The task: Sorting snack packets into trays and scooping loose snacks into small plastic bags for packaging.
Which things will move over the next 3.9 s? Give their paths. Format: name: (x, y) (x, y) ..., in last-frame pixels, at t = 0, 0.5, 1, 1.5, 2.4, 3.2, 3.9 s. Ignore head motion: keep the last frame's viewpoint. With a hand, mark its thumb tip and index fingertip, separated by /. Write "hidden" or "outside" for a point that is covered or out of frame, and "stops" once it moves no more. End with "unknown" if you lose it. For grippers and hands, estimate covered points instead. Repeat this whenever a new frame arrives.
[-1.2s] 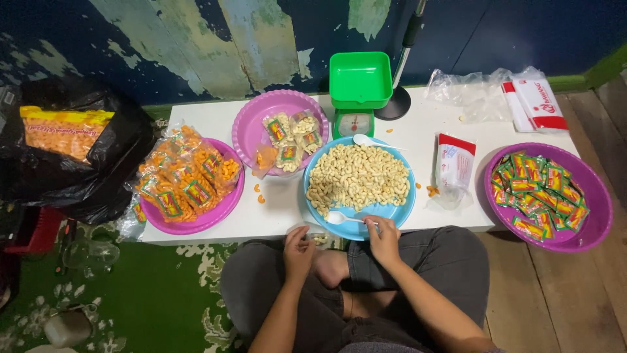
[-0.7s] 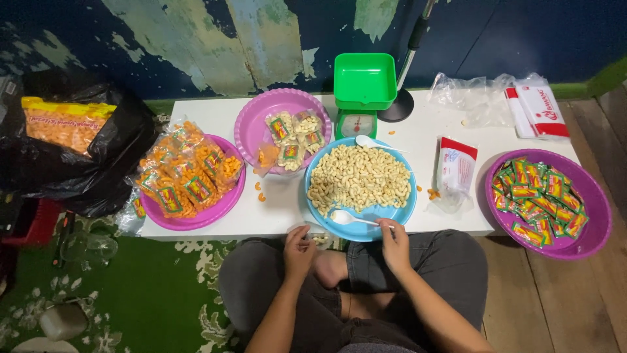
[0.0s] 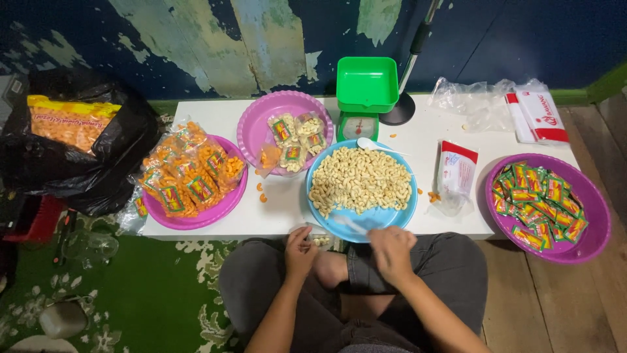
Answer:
white plastic spoon: (351, 224) (341, 218) (346, 218) (346, 219) (348, 215) (343, 218) (333, 239)
right hand: (374, 239)/(367, 237) (364, 219)/(360, 221) (372, 221)/(365, 220) (374, 222)/(368, 220) (367, 227)/(362, 223) (373, 218)/(366, 216) (359, 258)/(353, 253)

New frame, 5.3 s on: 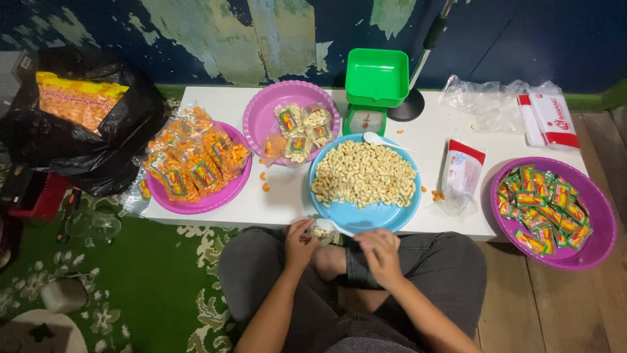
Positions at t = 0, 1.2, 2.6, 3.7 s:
white plastic spoon: (335, 227) (345, 213) (343, 210) (358, 206)
right hand: (364, 241)/(357, 242) (376, 220)/(370, 216) (366, 217)/(360, 215) (374, 220)/(371, 216)

